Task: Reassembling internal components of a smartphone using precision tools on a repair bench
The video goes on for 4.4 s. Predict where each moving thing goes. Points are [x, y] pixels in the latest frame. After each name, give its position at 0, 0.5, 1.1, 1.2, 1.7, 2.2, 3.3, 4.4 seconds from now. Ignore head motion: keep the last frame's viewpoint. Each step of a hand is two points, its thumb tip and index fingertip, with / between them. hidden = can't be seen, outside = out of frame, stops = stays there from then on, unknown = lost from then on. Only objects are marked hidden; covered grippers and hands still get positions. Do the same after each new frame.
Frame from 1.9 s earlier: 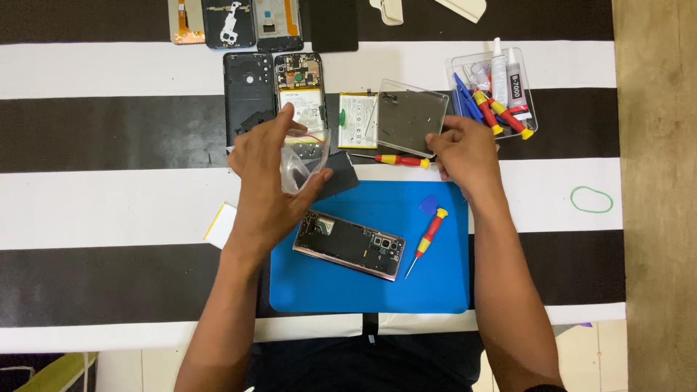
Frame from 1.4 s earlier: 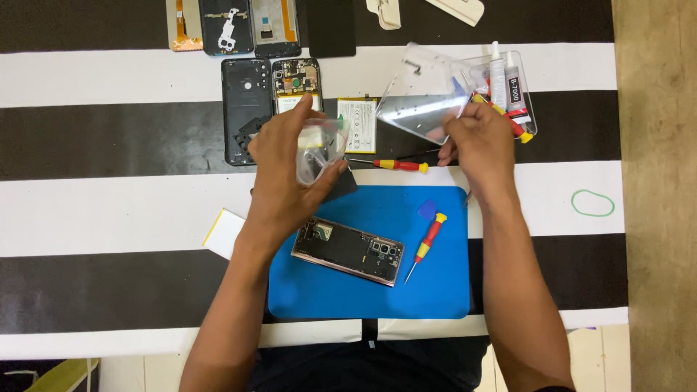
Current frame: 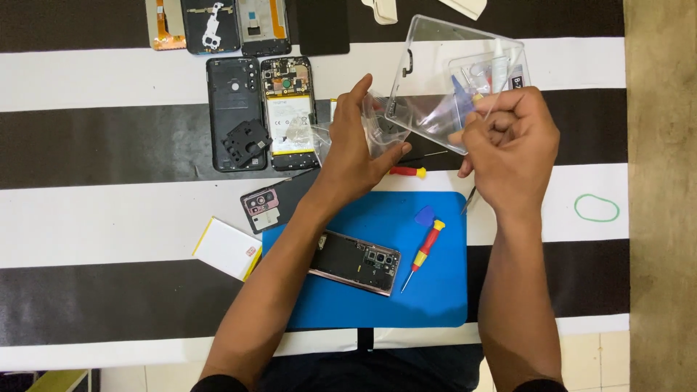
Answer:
clear zip bag with red seal line: [376, 131] [380, 132] [383, 132] [385, 132] [385, 131] [386, 129] [383, 131] [325, 133]
clear plastic lid: [455, 85] [443, 88] [436, 90] [437, 90] [431, 94] [423, 92] [405, 104] [472, 60]
left hand: [404, 147]/[368, 78] [404, 151]/[371, 79] [407, 153]/[377, 80] [405, 153]/[377, 80] [408, 152]/[379, 81] [412, 149]/[376, 81] [411, 148]/[370, 77] [332, 127]/[310, 37]
right hand: [474, 122]/[479, 107] [469, 121]/[470, 102] [468, 118]/[468, 86] [467, 120]/[469, 88] [468, 121]/[470, 88] [461, 125]/[472, 95] [455, 135]/[464, 119] [473, 107]/[491, 89]

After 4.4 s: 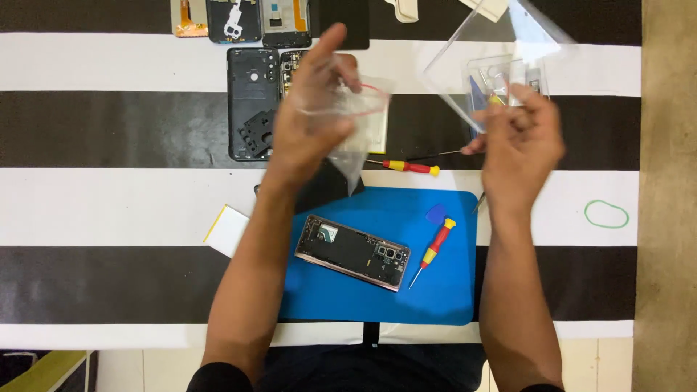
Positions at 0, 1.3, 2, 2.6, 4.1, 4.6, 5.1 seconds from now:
clear zip bag with red seal line: [348, 125] [330, 146] [387, 199] [422, 161] [420, 168] [426, 175] [425, 184]
clear plastic lid: [495, 60] [435, 81] stops
left hand: [357, 119]/[339, 29] [275, 109]/[360, 36] [393, 168]/[425, 130] [406, 147]/[416, 147] [407, 147]/[415, 137] [415, 156]/[422, 145] [417, 161]/[425, 152]
right hand: [492, 108]/[511, 91] [393, 183]/[385, 178] [421, 191]/[416, 186] [460, 141]/[472, 117] [450, 150]/[448, 144] [440, 155]/[442, 152] [433, 161]/[436, 160]

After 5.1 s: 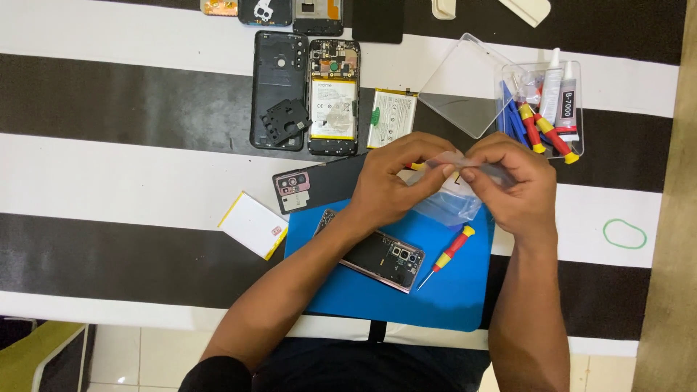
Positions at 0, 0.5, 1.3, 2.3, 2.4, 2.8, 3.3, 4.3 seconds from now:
clear zip bag with red seal line: [453, 191] [451, 195] [445, 191] [442, 170] [442, 168] [450, 154] [458, 130] [193, 92]
left hand: [450, 167]/[458, 159] [452, 172]/[455, 168] [437, 157]/[432, 162] [419, 141]/[421, 146] [423, 145]/[422, 151] [429, 154]/[434, 137] [438, 148]/[442, 133] [173, 98]/[144, 62]
right hand: [462, 167]/[465, 167] [459, 170]/[464, 171] [455, 170]/[459, 164] [474, 166]/[477, 175] [483, 164]/[481, 178] [505, 147]/[500, 157] [511, 142]/[493, 127] [457, 151]/[451, 146]

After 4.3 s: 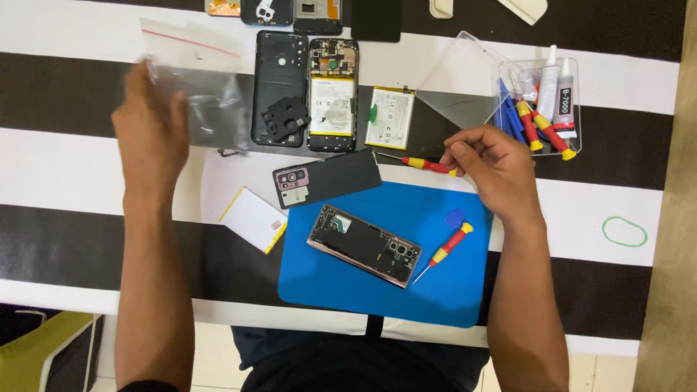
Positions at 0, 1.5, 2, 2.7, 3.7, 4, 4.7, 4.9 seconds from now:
clear zip bag with red seal line: [196, 87] [202, 98] [216, 99] stops
clear plastic lid: [465, 82] [465, 82] [465, 82] [465, 82] [459, 54] stops
clear plastic tool box: [539, 107] [539, 107] [539, 107] [543, 111] [533, 114] [538, 114] [530, 115] [529, 117]
red and yellow screwdriver: [548, 131] [548, 131] [548, 131] [548, 131] [548, 131] [578, 127] [664, 114] [644, 119]
B-7000 glue tube: [565, 100] [565, 100] [565, 100] [565, 100] [565, 100] [565, 100] [556, 112] [552, 125]
white glue tube: [548, 86] [548, 86] [548, 86] [548, 86] [548, 86] [548, 86] [535, 116] [532, 119]
left hand: [177, 94]/[149, 59] [181, 112]/[169, 72] [194, 110]/[179, 79] [227, 110]/[213, 79] [465, 107]/[488, 65] [514, 126]/[527, 107] [524, 121]/[534, 106] [518, 128]/[565, 106]
right hand: [453, 147]/[447, 142] [458, 146]/[451, 141] [464, 143]/[453, 141] [579, 112]/[588, 106] [550, 137]/[573, 137] [558, 145]/[572, 146] [667, 123]/[662, 130] [641, 124]/[639, 129]

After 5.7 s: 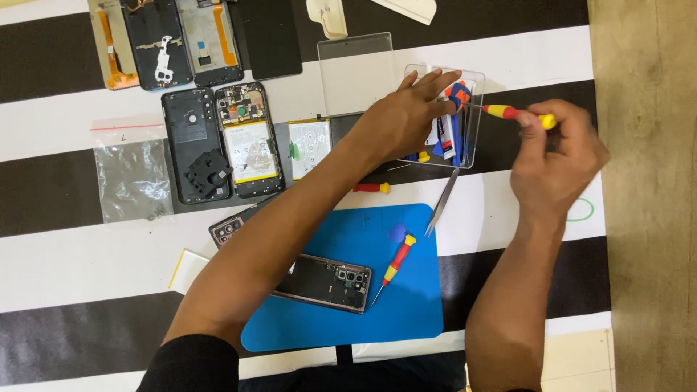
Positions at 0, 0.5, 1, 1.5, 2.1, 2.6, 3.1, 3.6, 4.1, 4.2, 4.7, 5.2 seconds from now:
red and yellow screwdriver: [509, 113] [513, 114] [510, 120] [512, 112] [513, 115] [524, 118] [525, 107] [523, 126] [520, 129] [507, 130] [474, 131] [474, 137]
white glue tube: [432, 132] [430, 132] [430, 131] [429, 131] [428, 131] [430, 114] stops
left hand: [429, 126]/[454, 110] [432, 130]/[452, 105] [432, 127]/[452, 106] [432, 126]/[451, 107] [427, 128]/[451, 100] [344, 190]/[366, 171] [243, 286]/[265, 279] [254, 270]/[269, 268] stops
right hand: [531, 109]/[532, 110] [539, 109]/[543, 111] [538, 108]/[541, 119] [534, 106]/[540, 111] [535, 107]/[538, 110] [550, 104]/[554, 117] [546, 105]/[554, 106] [545, 104]/[550, 117] [546, 106]/[549, 120] [532, 108]/[535, 120] [489, 115]/[497, 117] [486, 119]/[492, 122]

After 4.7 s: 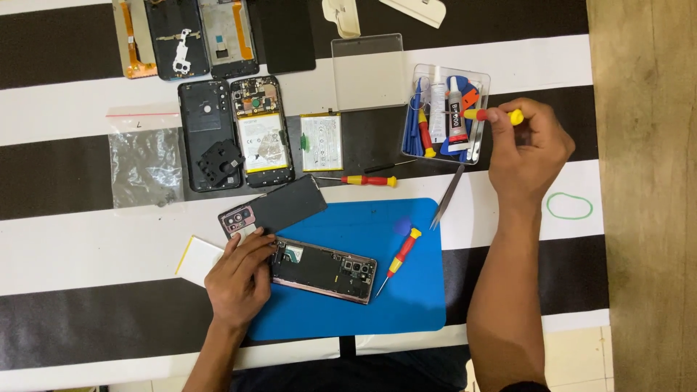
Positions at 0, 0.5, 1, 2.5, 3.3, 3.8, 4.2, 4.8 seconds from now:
clear plastic lid: [368, 72] [368, 72] [368, 72] [368, 72] [368, 72] [370, 70] [368, 75] [305, 222]
red and yellow screwdriver: [482, 114] [483, 119] [464, 130] [410, 243] [421, 253] stops
metal tweezers: [448, 196] [448, 196] [448, 196] [448, 196] [443, 199] [439, 202] [408, 205] [398, 202]
left hand: [258, 252]/[274, 252] [260, 254]/[275, 252] [267, 266]/[276, 247] [337, 269]/[342, 251] [335, 264]/[342, 250] [350, 103]/[357, 91] [354, 98]/[356, 99] [287, 263]/[294, 260]
right hand: [494, 107]/[502, 109] [492, 110]/[497, 113] [459, 117]/[474, 112] [437, 219]/[466, 205] [447, 205]/[436, 199] [445, 210]/[432, 208] [406, 216]/[396, 203] [399, 201]/[389, 207]

